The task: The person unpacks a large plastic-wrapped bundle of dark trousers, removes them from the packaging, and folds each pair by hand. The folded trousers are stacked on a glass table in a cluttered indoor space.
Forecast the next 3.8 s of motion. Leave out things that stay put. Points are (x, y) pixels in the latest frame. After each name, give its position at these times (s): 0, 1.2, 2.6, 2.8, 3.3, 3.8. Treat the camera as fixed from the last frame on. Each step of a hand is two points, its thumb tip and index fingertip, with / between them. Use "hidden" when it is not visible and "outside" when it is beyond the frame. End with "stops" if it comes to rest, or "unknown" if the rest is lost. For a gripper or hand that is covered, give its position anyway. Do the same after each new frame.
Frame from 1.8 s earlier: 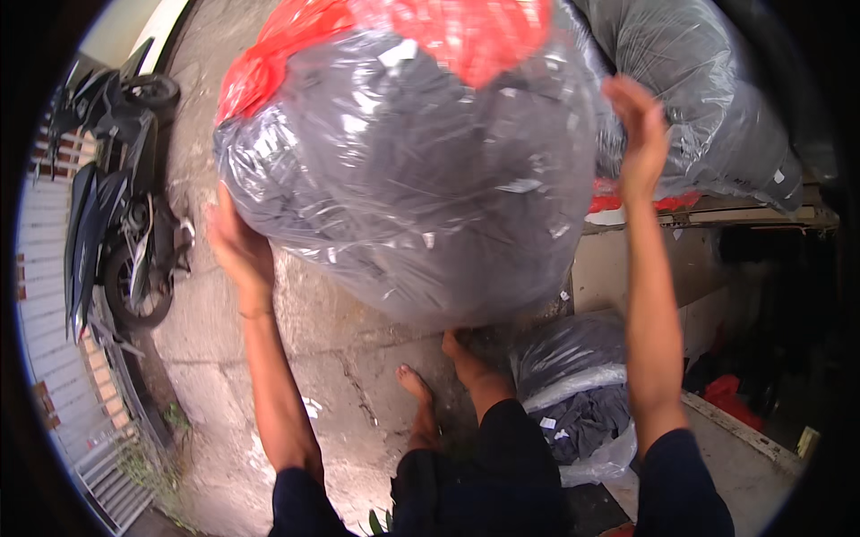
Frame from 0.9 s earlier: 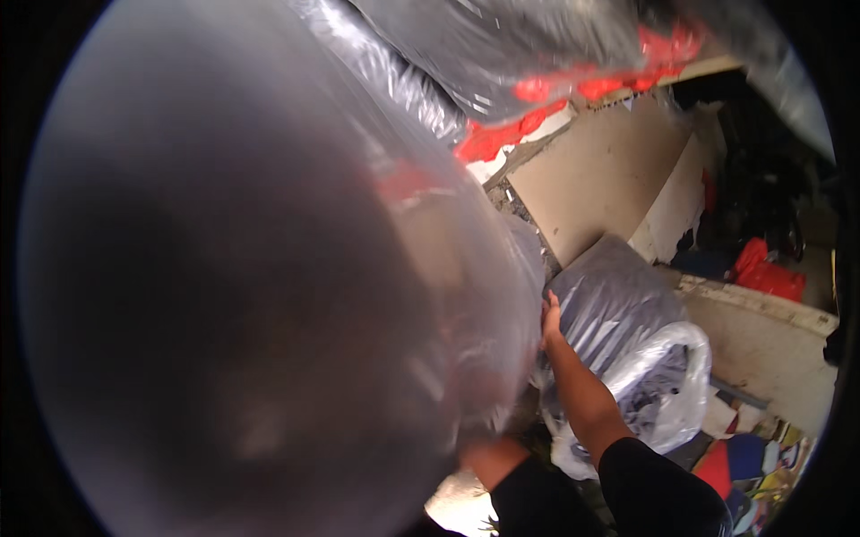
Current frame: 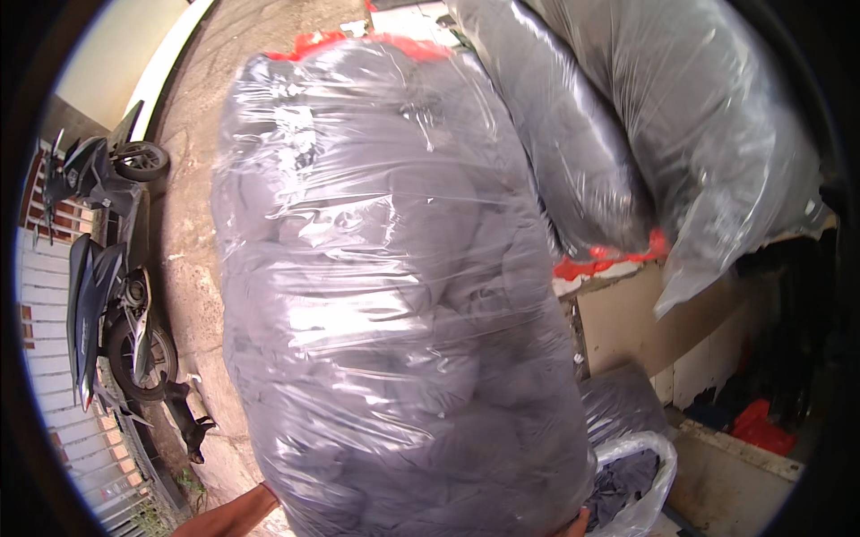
large plastic-wrapped garment bundle with red end: (396, 295) (375, 239) (416, 135) (408, 134) (611, 287) (611, 287)
open clear plastic bag of dark garments: (625, 450) (625, 450) (625, 450) (625, 450) (625, 450) (616, 478)
left hand: (295, 371)/(287, 361) (278, 213)/(277, 218) (282, 183)/(283, 179) (279, 172)/(276, 171) (323, 258)/(323, 214) (611, 434)/(614, 410)
right hand: (581, 507)/(548, 512) (506, 155)/(494, 171) (514, 192)/(541, 164) (512, 181)/(543, 158) outside (565, 532)/outside

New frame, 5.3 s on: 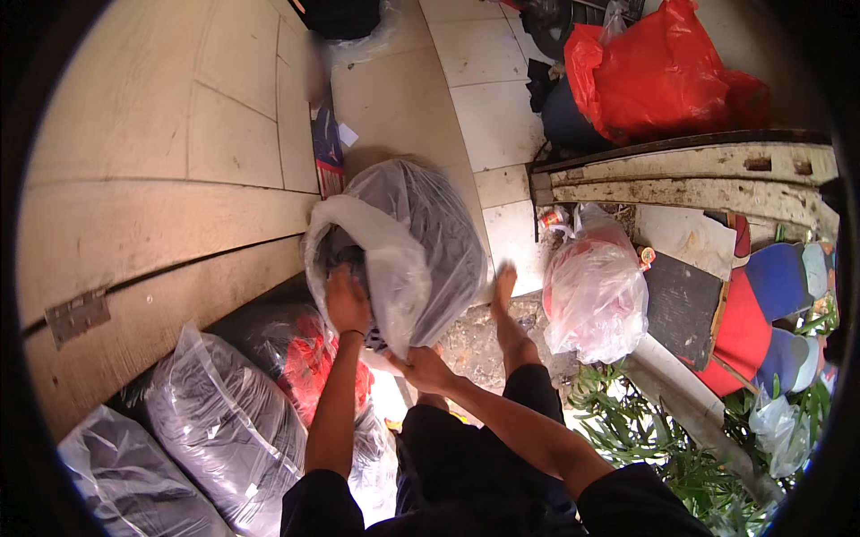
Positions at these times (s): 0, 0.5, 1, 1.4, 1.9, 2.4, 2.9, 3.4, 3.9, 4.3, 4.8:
open clear plastic bag of dark garments: (396, 255) (405, 267) (413, 254) (421, 220) (447, 234) (465, 216) (464, 243) (437, 276) (415, 274) (407, 275) (407, 275)
left hand: (361, 285)/(348, 269) (423, 283)/(407, 271) (397, 233)/(377, 225) (442, 207)/(429, 193) (427, 313)/(403, 337) (464, 344)/(477, 338) (465, 349)/(463, 361) (447, 403)/(441, 405) (434, 358)/(420, 365) (519, 310)/(519, 305) (384, 151)/(391, 163)
right hand: (392, 358)/(404, 360) (506, 262)/(513, 250) (373, 195)/(377, 175) (419, 193)/(400, 183) (434, 125)/(418, 97) (472, 318)/(461, 316) (413, 209)/(396, 188) (362, 187)/(370, 177) (426, 173)/(404, 158) (584, 108)/(583, 111) outside

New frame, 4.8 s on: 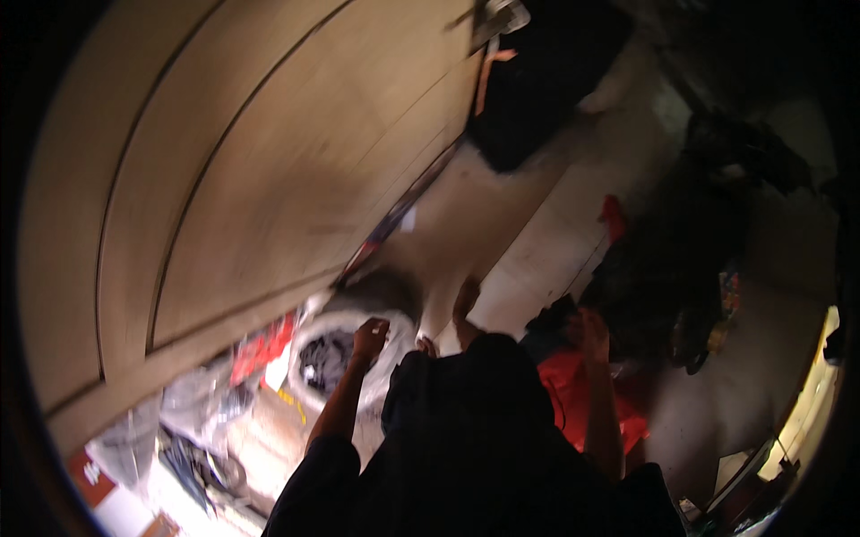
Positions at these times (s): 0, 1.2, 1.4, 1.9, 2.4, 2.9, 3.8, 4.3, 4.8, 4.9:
left hand: (387, 322)/(386, 325) (578, 119)/(563, 118) (566, 110)/(552, 115) (704, 60)/(697, 62) (701, 30)/(696, 34) outside outside outside outside outside
right hand: (583, 320)/(578, 313) (677, 202)/(673, 207) (690, 197)/(687, 198) (706, 149)/(702, 152) (715, 102)/(712, 104) unknown

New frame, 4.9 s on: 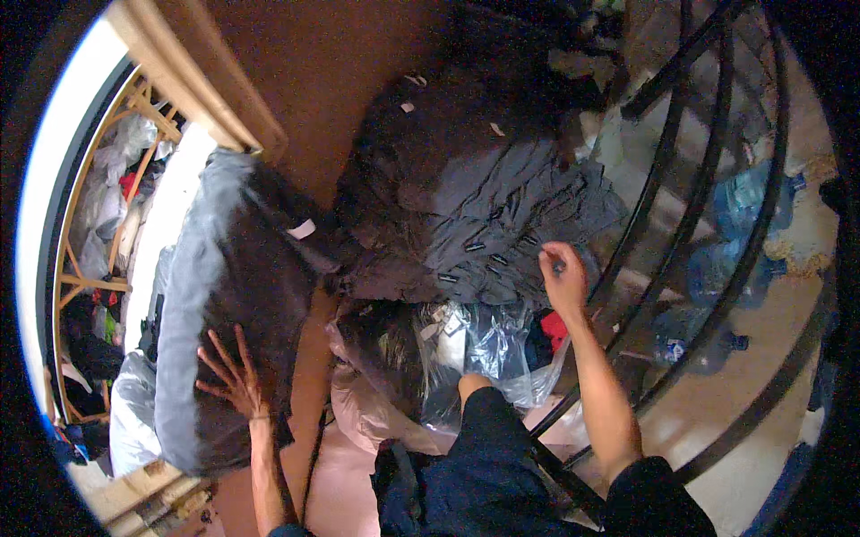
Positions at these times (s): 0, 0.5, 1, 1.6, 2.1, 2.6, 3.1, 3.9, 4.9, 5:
bunch of dark grey garments: (464, 164) (460, 159) (475, 139) (468, 159) (464, 177) (464, 152) (490, 94) (496, 146) (334, 487) (314, 499)
left hand: (254, 353)/(236, 324) (292, 328)/(260, 307) (404, 165)/(409, 145) (425, 194)/(424, 174) (399, 215)/(416, 201) (408, 184)/(406, 175) (399, 96)/(406, 73) (440, 158)/(437, 146) (276, 534)/(254, 522) outside
right hand: (542, 255)/(546, 248) (536, 182)/(539, 178) (552, 182)/(546, 165) (532, 186)/(536, 181) (518, 231)/(515, 223) (534, 167)/(537, 162) (579, 113)/(582, 91) (569, 138)/(567, 141) (405, 468)/(382, 463) (371, 472)/(342, 468)

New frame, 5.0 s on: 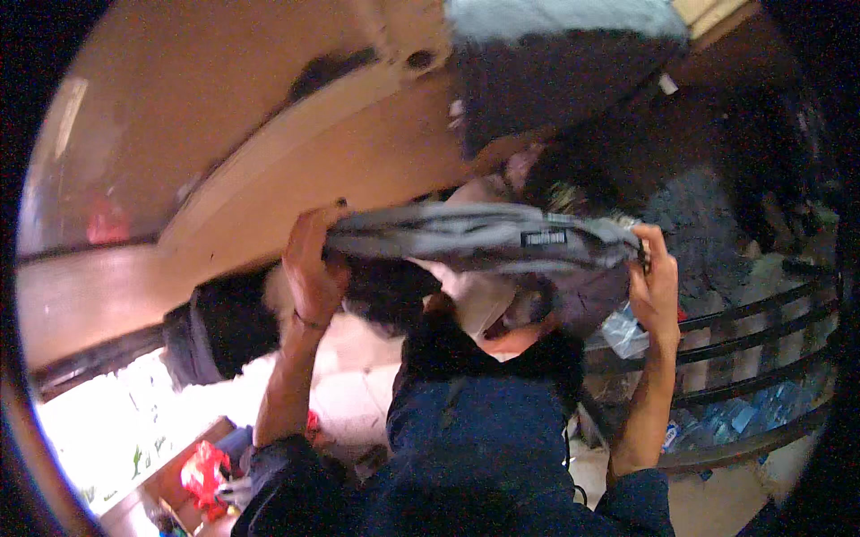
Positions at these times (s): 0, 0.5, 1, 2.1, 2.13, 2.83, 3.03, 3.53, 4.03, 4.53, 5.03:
bunch of dark grey garments: (484, 248) (341, 330) (343, 368) (382, 317) stops
bunch of dark grey garments: hidden hidden hidden (669, 151) (669, 151) (669, 151) (686, 164) (690, 161) (693, 175) (715, 166) (691, 167)
left hand: (328, 255)/(338, 213) (242, 401)/(231, 391) (253, 322)/(250, 308) (566, 274)/(561, 220) (566, 274)/(561, 220) (641, 182)/(637, 183) (702, 170)/(702, 165) (699, 162)/(701, 160) (698, 171)/(703, 166) (725, 145)/(726, 143) (691, 160)/(696, 160)
right hand: (637, 254)/(636, 228) (393, 411)/(383, 394) (362, 329)/(370, 321) (695, 243)/(708, 237) (693, 242)/(707, 237) (687, 238)/(700, 232) (708, 237)/(713, 235) (736, 211)/(738, 212) (722, 231)/(728, 222) (754, 220)/(756, 222) (726, 219)/(728, 220)

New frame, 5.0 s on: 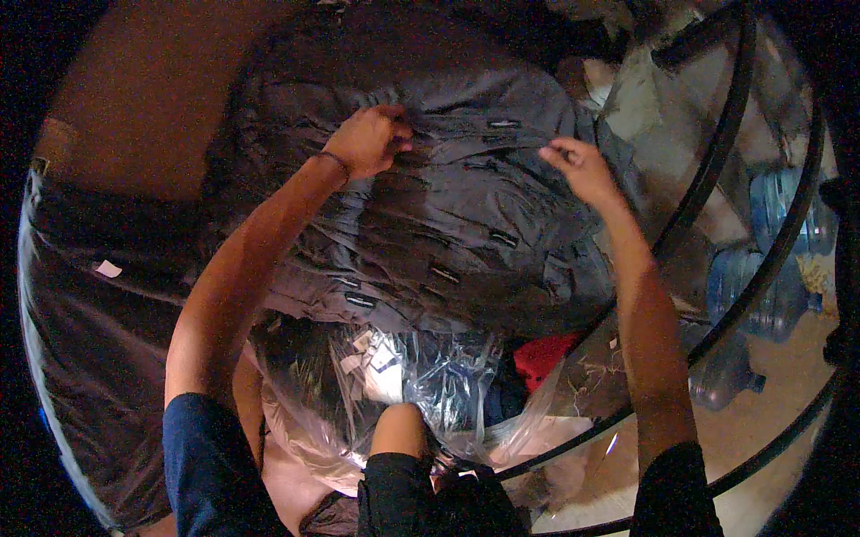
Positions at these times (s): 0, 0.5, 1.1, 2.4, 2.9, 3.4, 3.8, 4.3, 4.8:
bunch of dark grey garments: (450, 101) (457, 106) (474, 50) (457, 99) (491, 74) (385, 156) (216, 423) outside outside
left hand: (394, 149)/(405, 135) (403, 152)/(413, 130) (383, 74)/(413, 53) (405, 126)/(405, 122) (436, 46)/(403, 23) (98, 303)/(43, 241) unknown
right hand: (540, 155)/(547, 146) (537, 183)/(534, 171) (583, 110)/(580, 100) (524, 186)/(529, 167) (624, 71)/(620, 79) (641, 369)/(660, 246) unknown

